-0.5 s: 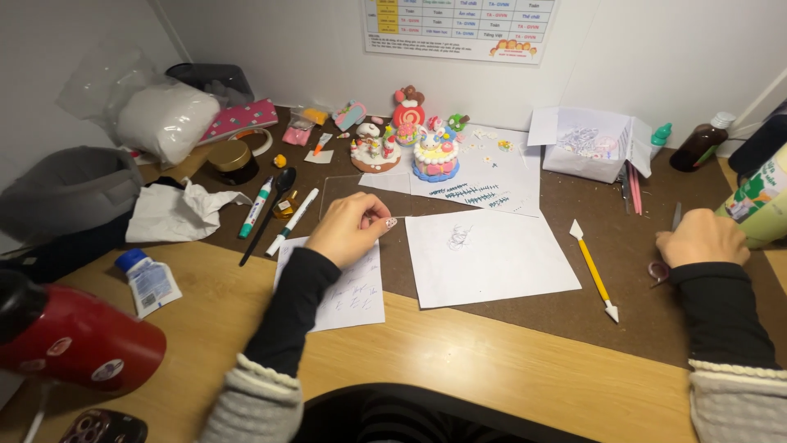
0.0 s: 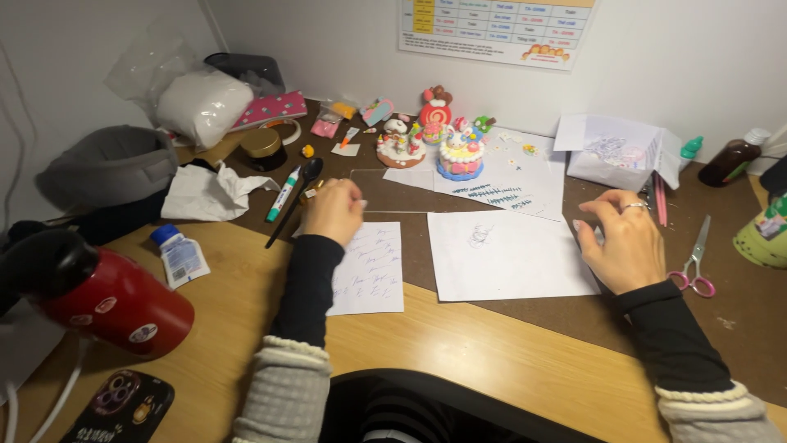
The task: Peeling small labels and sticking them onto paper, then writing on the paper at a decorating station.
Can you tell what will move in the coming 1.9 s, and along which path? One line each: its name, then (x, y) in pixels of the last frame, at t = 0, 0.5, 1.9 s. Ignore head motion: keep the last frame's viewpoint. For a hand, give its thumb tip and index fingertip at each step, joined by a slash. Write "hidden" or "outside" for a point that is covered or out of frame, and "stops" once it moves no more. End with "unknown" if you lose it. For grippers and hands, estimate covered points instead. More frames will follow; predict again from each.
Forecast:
left hand: (361, 203)/(360, 201) (355, 204)/(353, 193) (317, 214)/(306, 216)
right hand: (585, 223)/(589, 208) (613, 218)/(615, 200) (608, 227)/(605, 215)

